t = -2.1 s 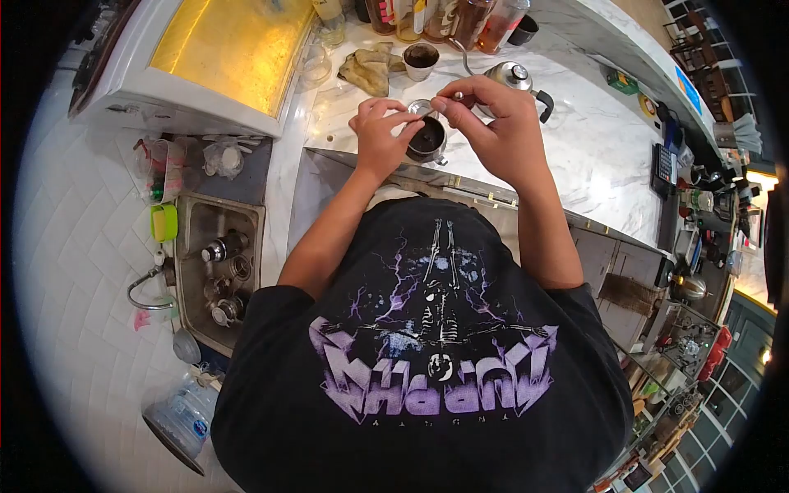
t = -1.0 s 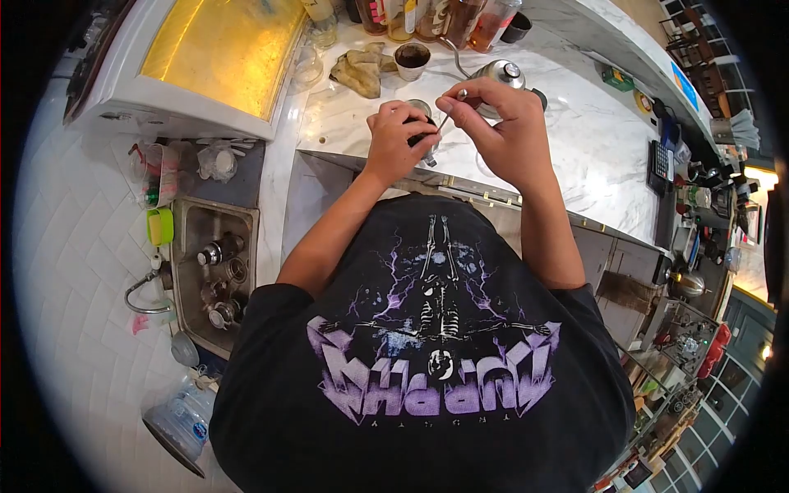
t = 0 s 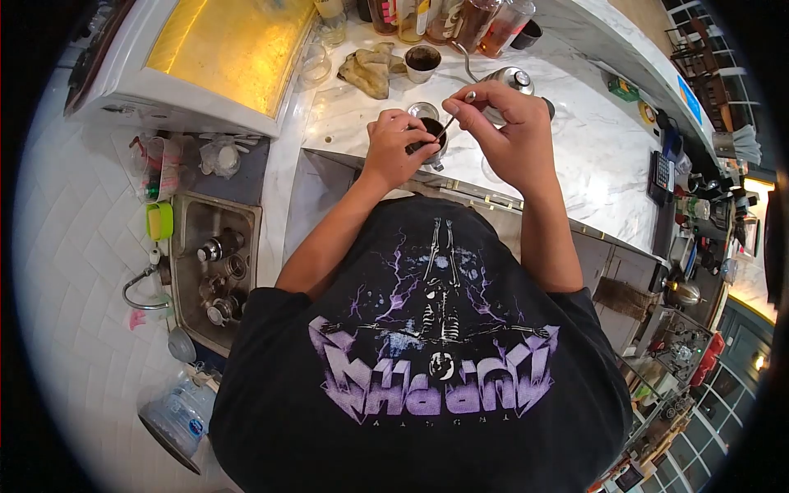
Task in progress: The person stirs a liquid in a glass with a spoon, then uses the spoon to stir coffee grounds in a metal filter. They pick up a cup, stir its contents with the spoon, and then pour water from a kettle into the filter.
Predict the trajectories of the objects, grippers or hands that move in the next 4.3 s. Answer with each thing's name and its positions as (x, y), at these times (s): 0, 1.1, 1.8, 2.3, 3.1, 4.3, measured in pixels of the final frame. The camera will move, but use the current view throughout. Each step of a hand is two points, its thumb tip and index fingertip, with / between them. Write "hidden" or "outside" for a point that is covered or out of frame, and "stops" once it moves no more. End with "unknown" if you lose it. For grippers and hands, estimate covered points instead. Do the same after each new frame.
long metal bar spoon: (449, 122) (432, 117) (457, 116) (443, 111) (450, 114) (445, 106)
left hand: (436, 151)/(431, 143) (421, 147)/(418, 139) (446, 139)/(446, 130) (425, 137)/(416, 130) (427, 143)/(422, 136) (429, 123)/(429, 115)
right hand: (451, 110)/(455, 99) (432, 100)/(439, 92) (455, 93)/(468, 90) (459, 95)/(466, 93) (459, 92)/(463, 89) (448, 83)/(460, 82)

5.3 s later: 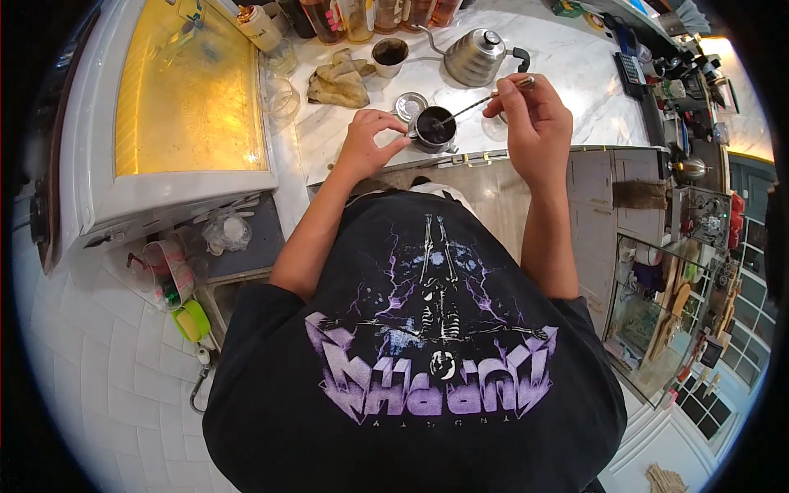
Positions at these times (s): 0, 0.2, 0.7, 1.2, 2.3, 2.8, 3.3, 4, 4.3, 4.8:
long metal bar spoon: (478, 102) (479, 97) (487, 119) (468, 91) (485, 95) (477, 113) (489, 103) (493, 107) (492, 109) (501, 116)
right hand: (501, 85)/(497, 87) (509, 82)/(505, 80) (506, 100)/(515, 104) (494, 73)/(497, 73) (505, 75)/(516, 81) (490, 91)/(492, 93) (519, 84)/(518, 84) (516, 83)/(522, 92) (518, 91)/(522, 94) (549, 105)/(540, 105)

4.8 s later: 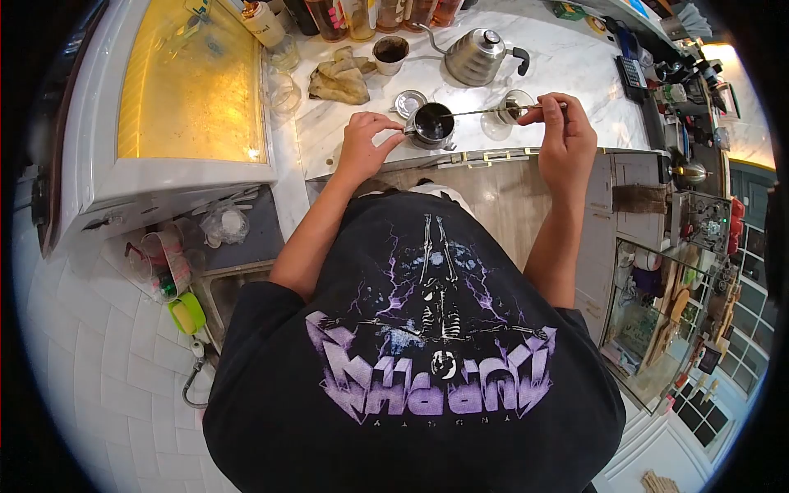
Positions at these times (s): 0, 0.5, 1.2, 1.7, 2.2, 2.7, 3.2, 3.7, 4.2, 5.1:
long metal bar spoon: (497, 110) (496, 109) (493, 108) (511, 86) (524, 88) (504, 107) (503, 114) (512, 117) stops
right hand: (545, 99)/(536, 100) (535, 100)/(523, 100) (499, 91)/(512, 101) (535, 71)/(532, 77) (545, 79)/(545, 81) (509, 103)/(514, 99) (516, 114)/(519, 108) (523, 124)/(528, 117) (532, 120)/(531, 117) (527, 124)/(531, 120)

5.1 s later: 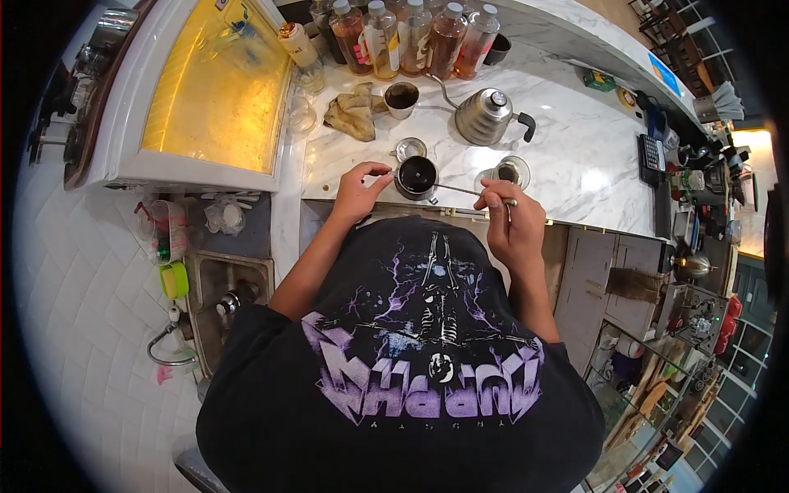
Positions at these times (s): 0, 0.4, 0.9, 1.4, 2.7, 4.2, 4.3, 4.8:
long metal bar spoon: (469, 191) (471, 190) (463, 191) (458, 188) (421, 179) (435, 195) (436, 198) (445, 189)
right hand: (481, 197)/(486, 193) (491, 192)/(493, 189) (473, 197)/(480, 197) (471, 200)/(477, 198) (433, 195)/(435, 195) (449, 218)/(449, 211) (453, 219)/(452, 213) (467, 209)/(462, 202)

